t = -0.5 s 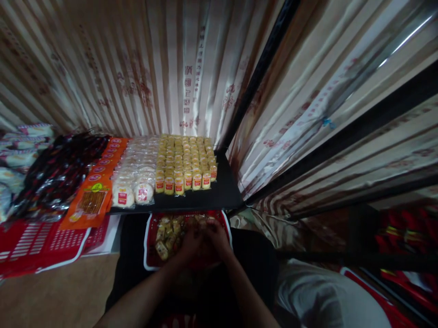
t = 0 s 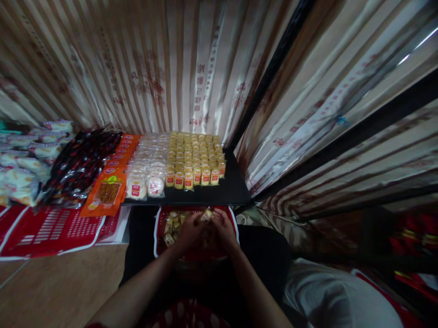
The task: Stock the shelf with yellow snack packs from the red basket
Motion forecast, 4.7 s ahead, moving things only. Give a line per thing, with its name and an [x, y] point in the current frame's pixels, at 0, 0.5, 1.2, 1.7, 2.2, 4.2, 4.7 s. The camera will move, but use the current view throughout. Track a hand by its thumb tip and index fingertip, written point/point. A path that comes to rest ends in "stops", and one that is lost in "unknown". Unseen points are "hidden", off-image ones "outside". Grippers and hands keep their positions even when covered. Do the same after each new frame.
yellow snack pack with red label: [207, 216] [209, 217] [217, 207] [236, 182] [238, 146] [226, 143] [224, 143]
left hand: [205, 221]/[206, 214] [206, 225]/[207, 219] [212, 213]/[212, 206] [226, 188]/[230, 184] [237, 159]/[239, 151] [232, 156]/[232, 150] [289, 202]/[303, 203]
right hand: [213, 216]/[214, 210] [210, 217]/[209, 213] [223, 205]/[221, 196] [237, 185]/[236, 179] [239, 151]/[240, 148] [230, 149]/[229, 147] unknown

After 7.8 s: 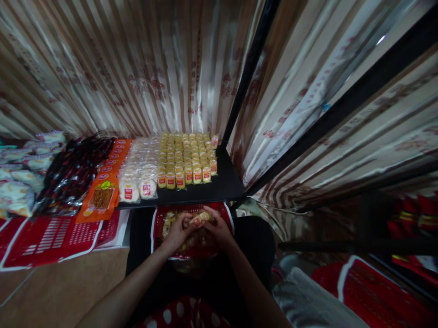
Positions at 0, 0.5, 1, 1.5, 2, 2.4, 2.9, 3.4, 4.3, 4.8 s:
yellow snack pack with red label: [201, 220] [205, 210] [218, 183] [227, 152] [227, 154] [226, 154] [225, 152] [226, 154] [218, 146] [217, 148]
left hand: [196, 223]/[194, 219] [205, 219]/[204, 214] [212, 191]/[214, 182] [214, 153]/[220, 151] [223, 143]/[228, 144] [220, 144]/[220, 146] [220, 143]/[220, 146] [226, 143]/[229, 146] [218, 141]/[222, 141] [220, 139]/[220, 141]
right hand: [203, 221]/[203, 208] [206, 216]/[208, 210] [220, 187]/[222, 181] [230, 153]/[232, 150] [229, 155]/[232, 152] [228, 155]/[231, 155] [227, 155]/[229, 155] [228, 155]/[230, 155] [227, 159]/[229, 155] [227, 160]/[229, 155]

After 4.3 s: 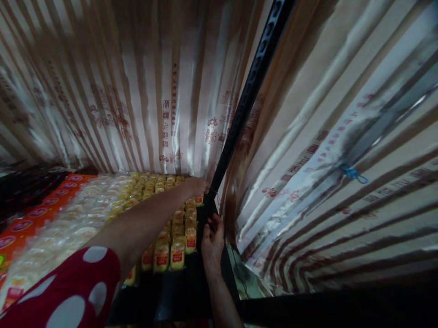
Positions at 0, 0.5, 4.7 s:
left hand: [200, 191]/[205, 191] [203, 189]/[203, 191] outside/[159, 320]
right hand: [208, 225]/[213, 215] [208, 225]/[213, 215] [166, 327]/[163, 312]

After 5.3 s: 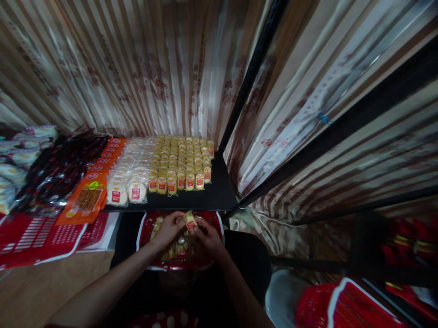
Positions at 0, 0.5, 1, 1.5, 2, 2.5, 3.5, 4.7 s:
yellow snack pack with red label: [190, 222] [202, 214] [209, 207] [218, 171] [222, 149] [215, 152] [212, 154] [212, 154]
left hand: [186, 220]/[188, 219] [196, 219]/[195, 219] [198, 207]/[197, 200] [215, 175]/[217, 168] [218, 149]/[220, 147] [213, 150]/[212, 149] [218, 170]/[227, 168] [195, 254]/[200, 248]
right hand: [195, 228]/[191, 220] [209, 215]/[211, 206] [209, 208]/[209, 200] [220, 177]/[223, 169] [224, 158]/[227, 150] [219, 163]/[218, 155] [221, 168]/[222, 162] [200, 243]/[196, 242]

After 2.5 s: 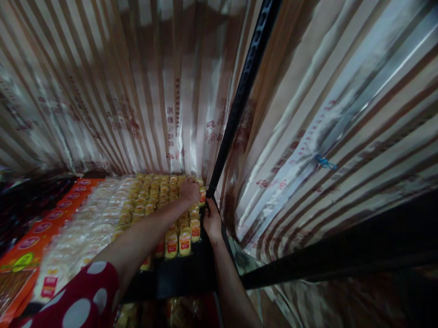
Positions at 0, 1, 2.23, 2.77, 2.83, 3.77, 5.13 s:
yellow snack pack with red label: hidden hidden hidden hidden hidden [192, 295] [202, 200]
left hand: [199, 192]/[199, 190] [204, 228]/[216, 224] outside outside outside [187, 308]/[191, 293] [218, 218]/[217, 211]
right hand: [208, 210]/[206, 198] [210, 220]/[211, 209] outside outside outside [190, 319]/[192, 294] unknown

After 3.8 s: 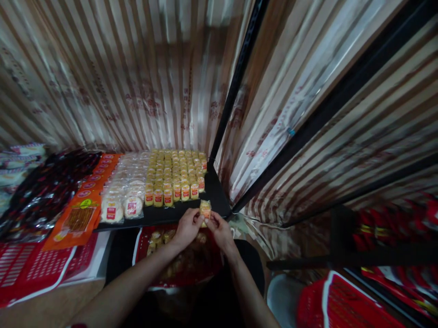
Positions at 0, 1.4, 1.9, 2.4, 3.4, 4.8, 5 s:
yellow snack pack with red label: [205, 211] [207, 165] hidden hidden [205, 169] stops
left hand: [203, 216]/[204, 212] [219, 175]/[218, 172] unknown

